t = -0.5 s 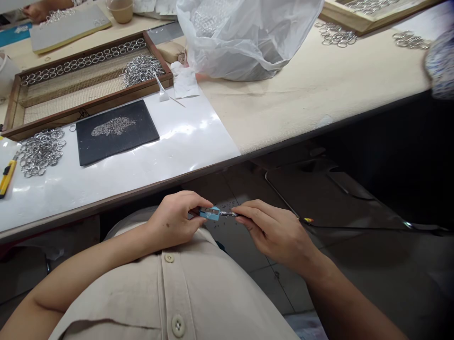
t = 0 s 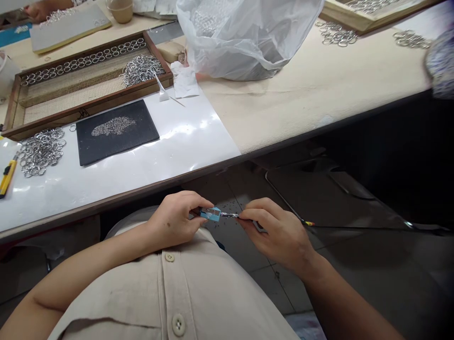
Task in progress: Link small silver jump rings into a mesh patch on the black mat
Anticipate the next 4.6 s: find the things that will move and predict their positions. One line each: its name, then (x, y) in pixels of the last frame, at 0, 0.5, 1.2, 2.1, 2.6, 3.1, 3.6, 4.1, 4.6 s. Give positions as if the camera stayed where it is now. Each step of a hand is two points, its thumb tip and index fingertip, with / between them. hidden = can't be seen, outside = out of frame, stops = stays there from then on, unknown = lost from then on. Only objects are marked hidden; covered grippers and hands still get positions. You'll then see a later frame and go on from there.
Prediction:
right hand: (241, 214)/(240, 219) (241, 216)/(237, 219) (239, 219)/(232, 217) (238, 216)/(234, 220) (236, 218)/(232, 221) (235, 220)/(229, 219) (236, 221)/(227, 219) (233, 218)/(233, 222) (235, 220)/(234, 223)

